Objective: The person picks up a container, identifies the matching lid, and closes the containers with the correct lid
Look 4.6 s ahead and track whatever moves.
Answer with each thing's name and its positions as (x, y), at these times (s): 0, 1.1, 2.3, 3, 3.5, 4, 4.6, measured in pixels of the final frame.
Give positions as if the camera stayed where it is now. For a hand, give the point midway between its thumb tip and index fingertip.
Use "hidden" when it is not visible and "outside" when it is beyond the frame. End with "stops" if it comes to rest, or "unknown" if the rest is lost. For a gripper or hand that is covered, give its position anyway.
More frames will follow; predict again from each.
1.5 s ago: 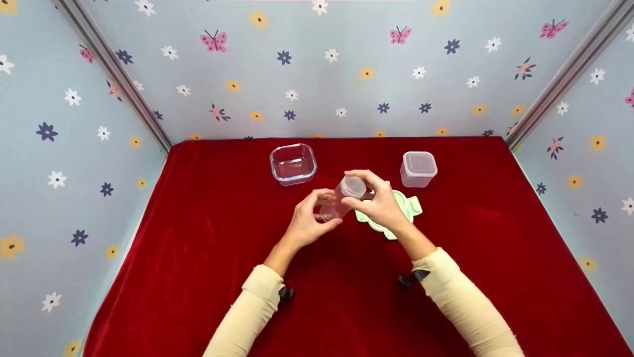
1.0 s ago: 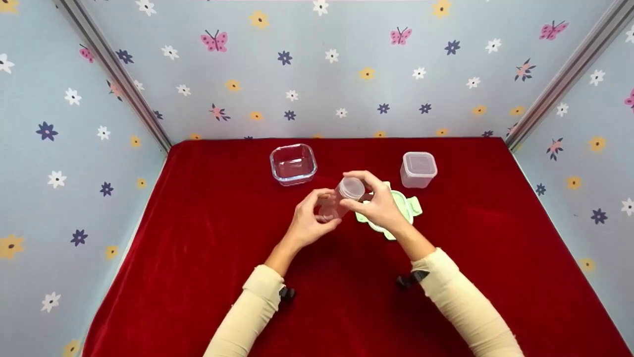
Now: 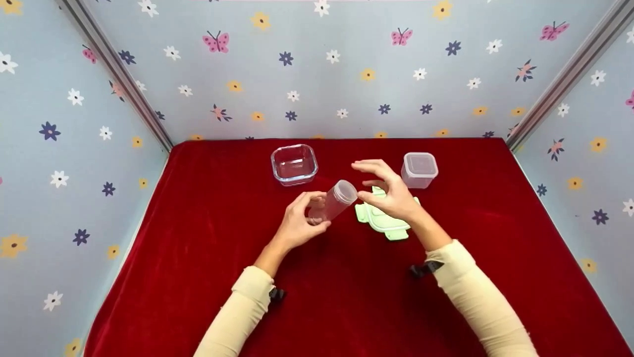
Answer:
right hand: (348, 176) (341, 200) (341, 198) (342, 190) (346, 186) (343, 191) (343, 202)

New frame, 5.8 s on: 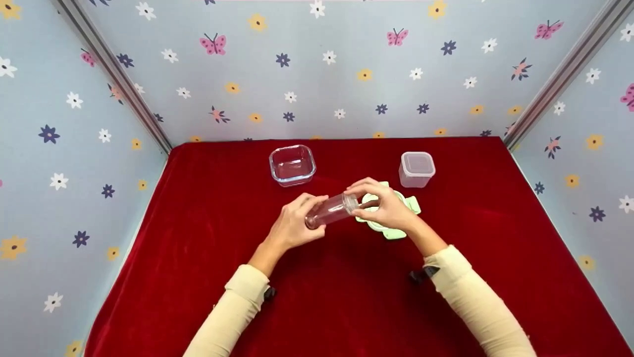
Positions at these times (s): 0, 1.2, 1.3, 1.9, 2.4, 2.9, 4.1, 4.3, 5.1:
right hand: (341, 200) (344, 189) (345, 188) (345, 193) (347, 202) (345, 203) (344, 192) (345, 191) (346, 200)

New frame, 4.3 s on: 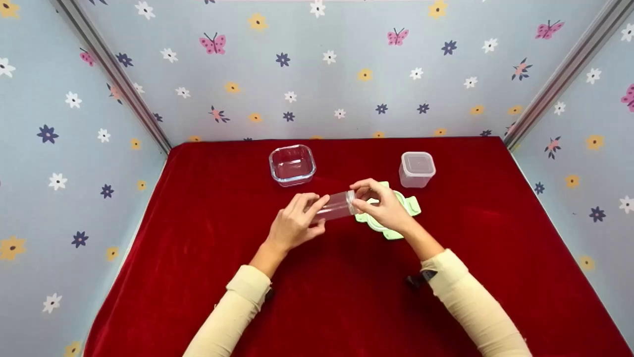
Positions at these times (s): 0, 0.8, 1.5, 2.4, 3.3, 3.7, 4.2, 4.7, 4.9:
clear cylindrical plastic bottle: (333, 206) (329, 211) (329, 212) (330, 207) (332, 205) (332, 202) (345, 188) (360, 179) (365, 173)
round translucent screw cap: (353, 202) (349, 207) (350, 206) (350, 203) (352, 201) (353, 197) (367, 184) (381, 175) (385, 171)
left hand: (317, 203) (315, 207) (316, 208) (315, 204) (318, 202) (314, 200) (301, 198) (285, 200) (283, 198)
right hand: (345, 191) (346, 201) (344, 205) (343, 198) (343, 196) (345, 191) (358, 180) (372, 172) (374, 168)

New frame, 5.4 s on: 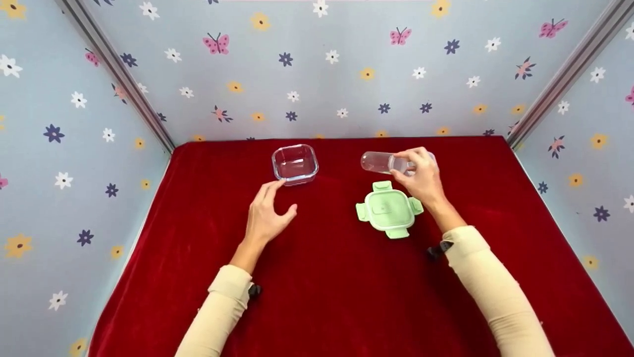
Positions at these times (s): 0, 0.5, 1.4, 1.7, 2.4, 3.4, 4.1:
round translucent screw cap: (399, 164) (406, 162) (403, 160) (402, 160) (398, 153) stops
left hand: (283, 188) (284, 180) (279, 171) (278, 169) (274, 164) (274, 163) (281, 167)

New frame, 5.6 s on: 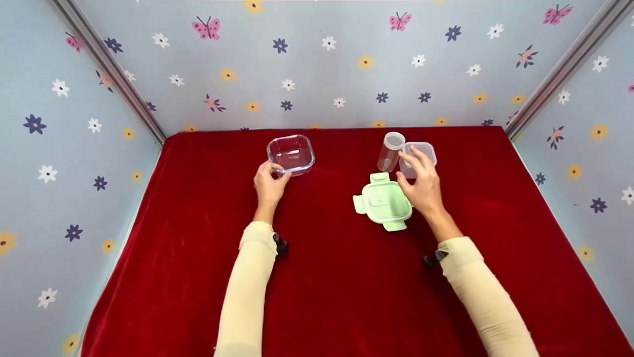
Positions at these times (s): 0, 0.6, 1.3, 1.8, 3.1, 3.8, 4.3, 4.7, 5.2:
square glass container: (291, 156) (291, 156) (291, 156) (290, 155) (287, 158) (288, 162) (292, 169) (299, 177) (310, 186)
left hand: (279, 168) (279, 160) (282, 169) (281, 168) (277, 173) (276, 178) (281, 187) (287, 195) (297, 204)
right hand: (392, 159) (394, 159) (395, 159) (397, 162) (409, 173) (416, 173) (416, 176) (412, 180) (409, 181)

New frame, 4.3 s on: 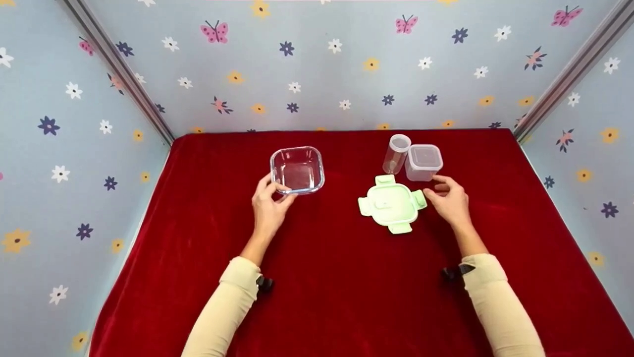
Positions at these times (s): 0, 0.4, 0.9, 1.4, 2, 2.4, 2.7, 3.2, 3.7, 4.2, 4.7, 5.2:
square glass container: (297, 171) (304, 179) (315, 188) (323, 195) (327, 203) stops
green snap-lock lid: (392, 203) (392, 203) (392, 203) (392, 203) (392, 203) (392, 203) (392, 204) (392, 204) (392, 201) (394, 197) (398, 190) (398, 181)
left hand: (286, 188) (292, 197) (302, 205) (311, 212) (316, 219) stops
right hand: (422, 179) (418, 182) (415, 184) (411, 187) (410, 190) (411, 192) (411, 193) (411, 191) (412, 185) (411, 177) (414, 169) (417, 161)

